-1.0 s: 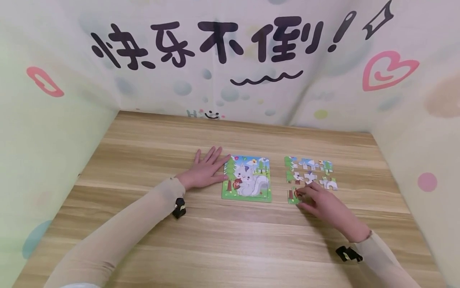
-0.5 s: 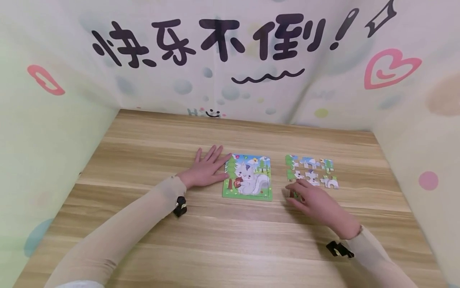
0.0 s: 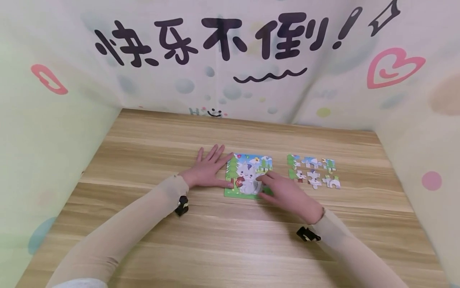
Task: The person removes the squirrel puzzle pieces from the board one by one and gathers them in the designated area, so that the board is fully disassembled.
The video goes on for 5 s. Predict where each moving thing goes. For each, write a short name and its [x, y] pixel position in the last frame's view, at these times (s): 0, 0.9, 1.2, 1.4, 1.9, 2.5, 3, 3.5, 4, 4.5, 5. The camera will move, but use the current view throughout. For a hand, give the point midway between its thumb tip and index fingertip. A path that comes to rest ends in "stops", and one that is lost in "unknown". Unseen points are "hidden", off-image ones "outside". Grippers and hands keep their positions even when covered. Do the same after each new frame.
white squirrel body puzzle piece: [248, 189] [249, 188] [249, 188] [249, 188] [248, 188] [249, 189] [262, 196] [291, 197] [318, 198] stops
right hand: [257, 188] [250, 190] [251, 190] [252, 190] [251, 190] [253, 192] [267, 197] [296, 199] [320, 202] stops

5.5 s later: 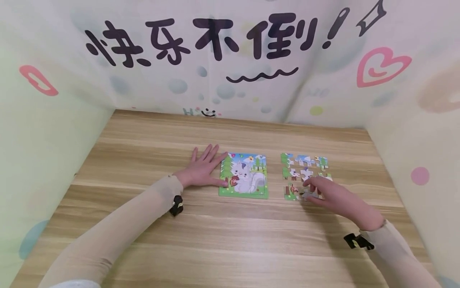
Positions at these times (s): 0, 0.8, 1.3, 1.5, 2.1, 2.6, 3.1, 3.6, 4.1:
green corner puzzle piece with white tail: [259, 190] [261, 185] [261, 185] [259, 185] [260, 185] [264, 188] [293, 190] [323, 193] hidden
right hand: [303, 194] [260, 188] [256, 188] [255, 188] [256, 187] [264, 189] [291, 191] [321, 193] unknown

